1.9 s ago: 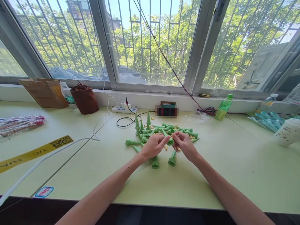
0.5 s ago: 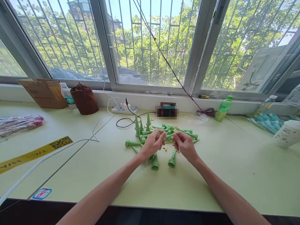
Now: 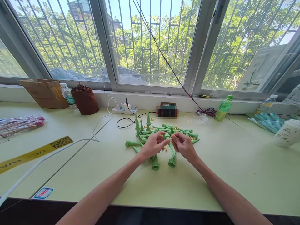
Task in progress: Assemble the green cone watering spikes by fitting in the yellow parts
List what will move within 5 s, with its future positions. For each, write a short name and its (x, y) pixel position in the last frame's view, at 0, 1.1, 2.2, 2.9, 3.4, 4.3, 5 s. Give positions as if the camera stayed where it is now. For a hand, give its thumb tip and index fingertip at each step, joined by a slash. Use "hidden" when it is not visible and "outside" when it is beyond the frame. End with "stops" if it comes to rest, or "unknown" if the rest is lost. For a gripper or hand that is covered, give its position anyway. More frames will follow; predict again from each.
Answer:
green cone watering spike: (171, 144) (168, 141) (170, 138) (170, 141) (168, 138) (168, 135) (169, 136)
left hand: (171, 140)/(167, 136) (171, 143)/(170, 135) (166, 133)/(167, 138) (169, 138)/(169, 136) (169, 142)/(170, 130) (172, 143)/(168, 142) (168, 139)/(171, 133)

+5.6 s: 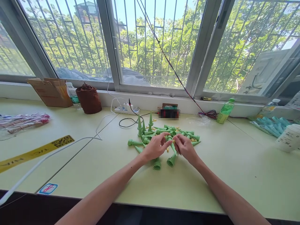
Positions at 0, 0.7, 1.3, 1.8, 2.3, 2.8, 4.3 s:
left hand: (173, 142)/(172, 135) (171, 143)/(173, 134) (169, 142)/(173, 132) (169, 134)/(170, 136) (172, 142)/(172, 133) (171, 144)/(173, 128) (172, 138)/(170, 136)

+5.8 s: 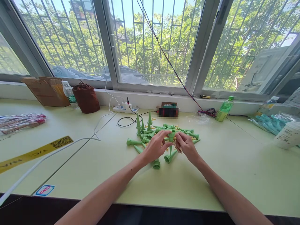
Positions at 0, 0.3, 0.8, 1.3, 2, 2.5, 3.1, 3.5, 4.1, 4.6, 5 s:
left hand: (173, 143)/(172, 134) (172, 143)/(173, 134) (171, 142)/(174, 134) (170, 141)/(173, 131) (168, 141)/(173, 135) (168, 141)/(175, 136) (173, 143)/(171, 132) (168, 134)/(171, 137) (170, 135)/(171, 137) (172, 140)/(171, 134) (173, 143)/(172, 131)

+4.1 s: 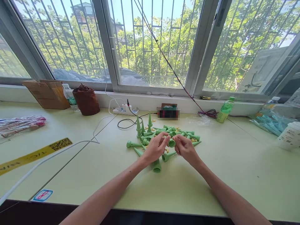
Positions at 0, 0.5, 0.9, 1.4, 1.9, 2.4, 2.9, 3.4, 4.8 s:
green cone watering spike: (172, 142) (170, 141) (170, 139) (169, 139) (169, 139) (169, 139) (170, 140) (173, 136) (172, 142)
left hand: (170, 137)/(172, 139) (173, 142)/(172, 136) (173, 145)/(172, 133) (170, 145)/(172, 131) (170, 145)/(173, 132) (170, 145)/(173, 132) (170, 146)/(177, 137) (170, 138)/(167, 147) (172, 140)/(168, 147)
right hand: (174, 138)/(173, 143) (175, 137)/(174, 143) (174, 137)/(174, 143) (174, 138)/(174, 142) (173, 138)/(174, 143) (172, 139)/(175, 143) (173, 137)/(177, 146) (177, 134)/(180, 142) (175, 137)/(177, 143)

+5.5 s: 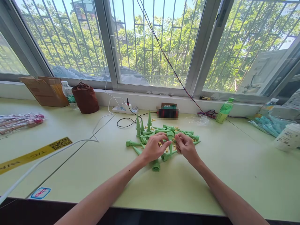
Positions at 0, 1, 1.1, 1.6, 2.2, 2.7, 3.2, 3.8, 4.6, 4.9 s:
left hand: (173, 142)/(169, 144) (170, 142)/(170, 142) (170, 142)/(170, 141) (169, 141)/(174, 140) (168, 134)/(169, 139) (170, 136)/(169, 143) (173, 143)/(173, 136) (171, 146)/(172, 132) (170, 138)/(170, 134) (171, 137)/(171, 141)

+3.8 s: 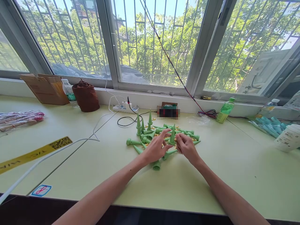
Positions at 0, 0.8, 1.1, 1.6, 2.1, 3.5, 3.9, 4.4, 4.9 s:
green cone watering spike: (172, 137) (174, 137) (173, 138) (173, 140) (173, 144) (172, 139) (173, 138) stops
left hand: (172, 145)/(172, 131) (170, 138)/(171, 134) (171, 137)/(171, 140) (172, 136)/(171, 141) (173, 140)/(170, 136) (172, 142)/(173, 134) (172, 142)/(174, 135) (171, 142)/(176, 136) (173, 142)/(173, 134)

